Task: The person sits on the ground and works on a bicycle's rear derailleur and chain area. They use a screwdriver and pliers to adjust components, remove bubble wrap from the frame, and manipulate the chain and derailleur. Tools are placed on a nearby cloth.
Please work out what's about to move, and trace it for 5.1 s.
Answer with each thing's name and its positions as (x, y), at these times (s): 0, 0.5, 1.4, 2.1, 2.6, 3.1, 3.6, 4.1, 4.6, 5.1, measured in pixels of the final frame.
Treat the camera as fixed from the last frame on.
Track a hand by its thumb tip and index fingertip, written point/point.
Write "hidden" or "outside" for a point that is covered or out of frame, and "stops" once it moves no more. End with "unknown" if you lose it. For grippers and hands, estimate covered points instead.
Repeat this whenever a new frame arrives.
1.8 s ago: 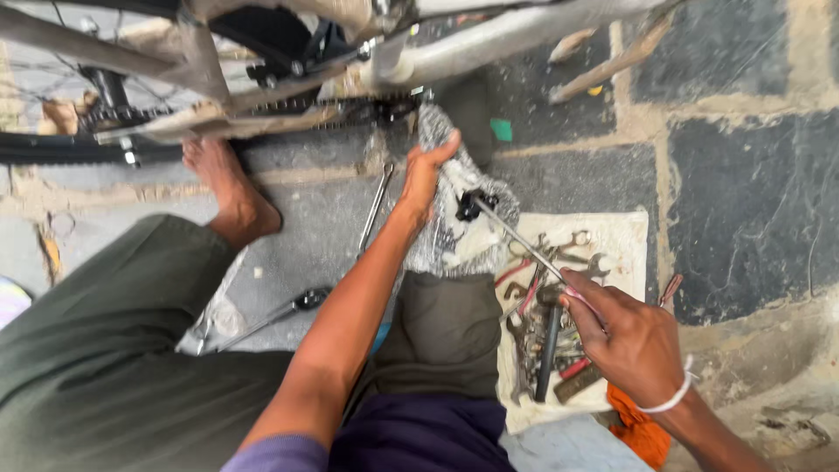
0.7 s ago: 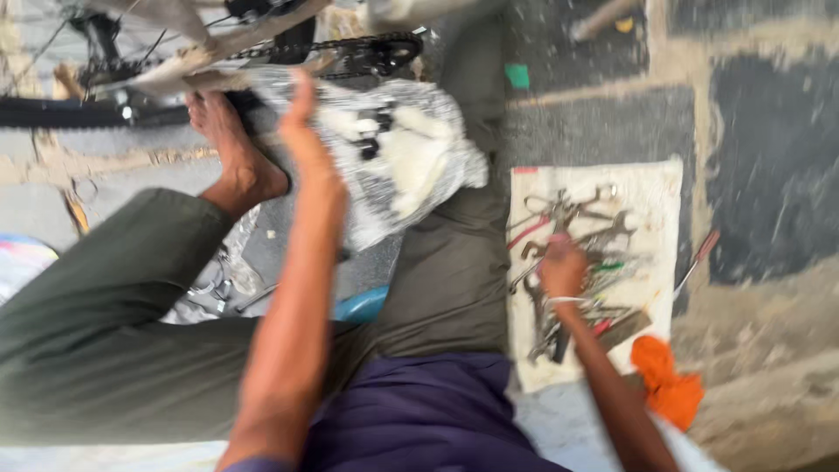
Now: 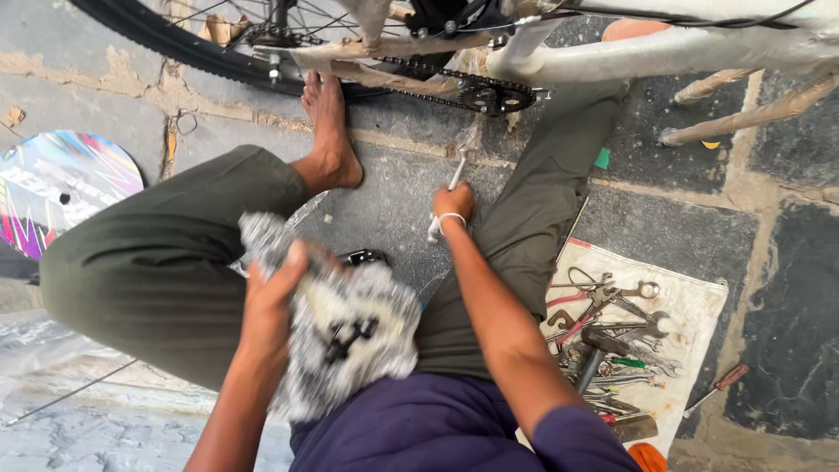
bubble-wrapped bicycle saddle: (341, 325) (388, 343) (334, 283) (454, 317) (420, 254) (409, 237) (418, 231) (412, 235) (456, 233) (512, 305)
silver ring spanner: (450, 194) (518, 438) (504, 372) outside (556, 409) (566, 333) (572, 414) (550, 321) (578, 359) (696, 468)
left hand: (302, 244)/(323, 249) (404, 278)/(409, 284) (359, 253)/(338, 232) (467, 352)/(472, 294) (445, 267)/(437, 234) (447, 254)/(423, 205) (455, 230)/(426, 186) (380, 93)/(406, 112) (431, 140)/(448, 141) (524, 339)/(545, 291)
right hand: (442, 180)/(450, 184) (521, 420)/(518, 404) (521, 324)/(523, 300) (532, 350)/(543, 344) (494, 343)/(491, 312) (538, 327)/(526, 294) (488, 336)/(483, 313) (512, 284)/(531, 254) (533, 304)/(534, 269) (555, 354)/(585, 369)

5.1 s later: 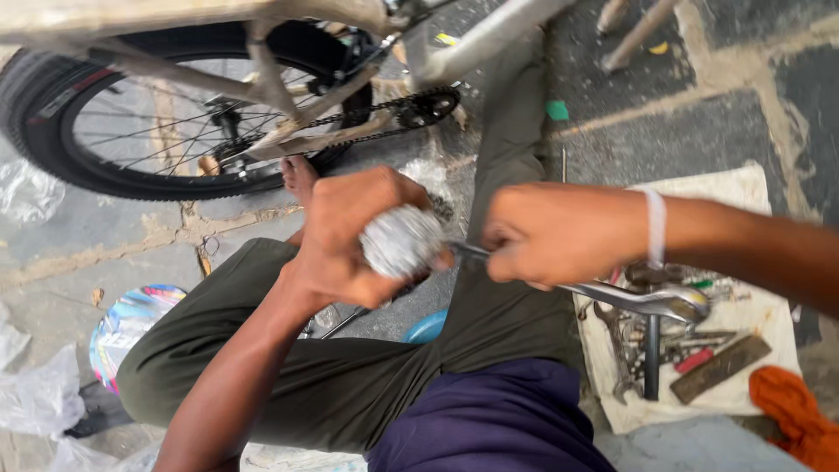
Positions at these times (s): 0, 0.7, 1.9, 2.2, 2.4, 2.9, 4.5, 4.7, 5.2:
bubble-wrapped bicycle saddle: (406, 233) (418, 203) (495, 178) (500, 169) (505, 171) (457, 175) (526, 173) (512, 171) (489, 179)
long screwdriver with pink-red handle: (564, 167) (564, 167) (583, 195) (576, 184) (585, 191) (636, 186) (652, 217) (606, 238) (713, 230)
silver ring spanner: (577, 285) (506, 205) (579, 210) stops
left hand: (436, 259)/(421, 210) (359, 115)/(370, 121) (461, 107)/(467, 116) (463, 102)/(473, 107) (482, 110)/(486, 113) (385, 139)/(414, 137) (533, 89)/(527, 94) (501, 97)/(500, 101) (440, 107)/(452, 100)
right hand: (499, 270)/(539, 275) (522, 226)/(518, 208) (672, 257)/(633, 209) (663, 243)/(634, 206) (639, 243)/(634, 215) (751, 304)/(700, 296) outside/(795, 308) (730, 337)/(689, 322) (709, 231)/(698, 222)

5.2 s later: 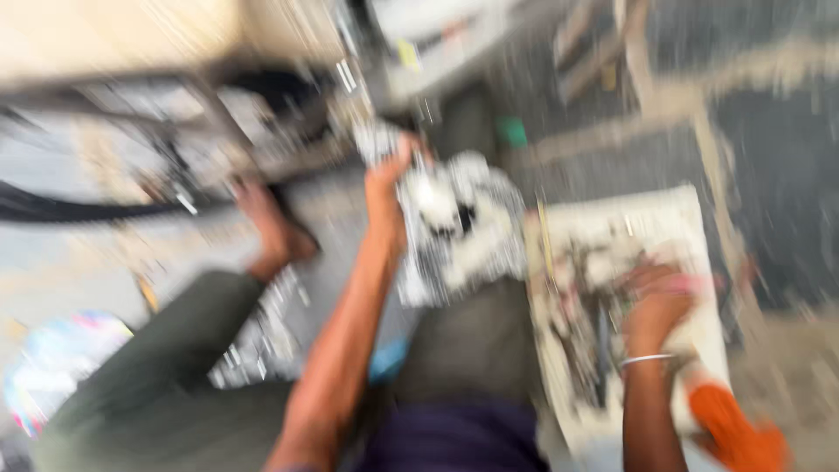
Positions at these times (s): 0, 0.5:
bubble-wrapped bicycle saddle: (452, 223) outside
left hand: (401, 150)/(413, 140) outside
right hand: (661, 275)/(651, 263) (457, 76)/(481, 33)

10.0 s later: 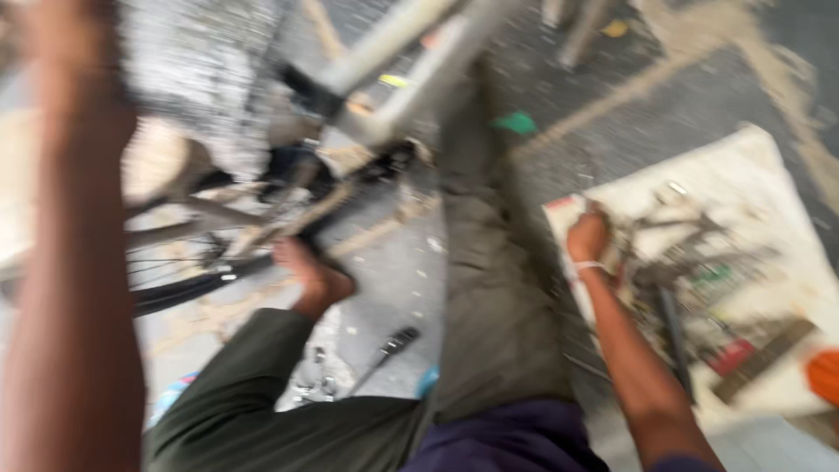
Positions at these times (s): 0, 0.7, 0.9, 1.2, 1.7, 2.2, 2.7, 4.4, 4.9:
bubble-wrapped bicycle saddle: (203, 72) (213, 45) (212, 52) (198, 45) (194, 48) (190, 59) (193, 66) (332, 60) (332, 60)
long screwdriver with pink-red handle: hidden (603, 358) (603, 358) (603, 358) (603, 358) (603, 358) hidden hidden outside
silver ring spanner: (583, 207) (304, 16) (321, 99) (382, 111) (360, 29) (330, 23) hidden hidden hidden
right hand: (560, 202)/(568, 188) (349, 10)/(373, 9) (318, 69)/(313, 61) (357, 120)/(369, 115) (344, 37)/(371, 44) (348, 43)/(371, 35) (395, 11)/outside (518, 351)/(516, 333) (826, 38)/outside

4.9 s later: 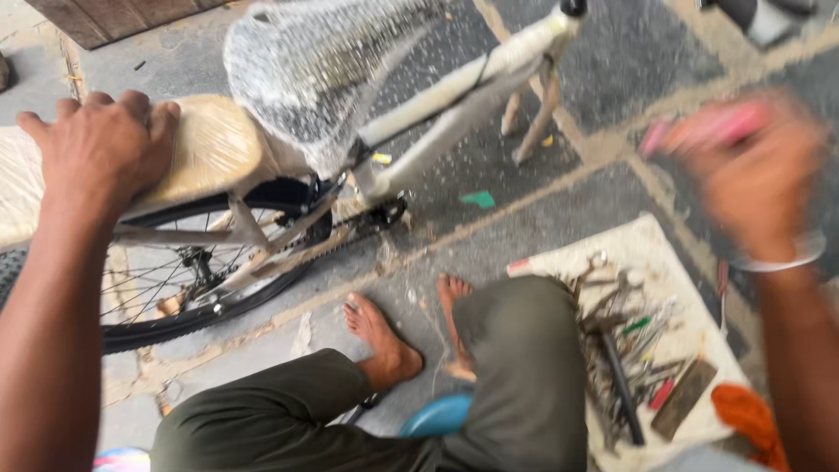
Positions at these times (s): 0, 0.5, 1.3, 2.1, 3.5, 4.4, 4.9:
long screwdriver with pink-red handle: (708, 131) outside outside outside (517, 273) stops
silver ring spanner: hidden hidden outside outside hidden (507, 220) (528, 167)
left hand: (162, 111)/(131, 114) (183, 147)/(159, 149) (199, 195)/(164, 184) (201, 189)/(157, 174) (179, 172)/(145, 173) (189, 136)/(149, 135) (363, 185)/(342, 89)
right hand: (678, 149)/(691, 151) outside outside outside (436, 216)/(437, 206) (503, 239)/(492, 230) (497, 172)/(489, 160)

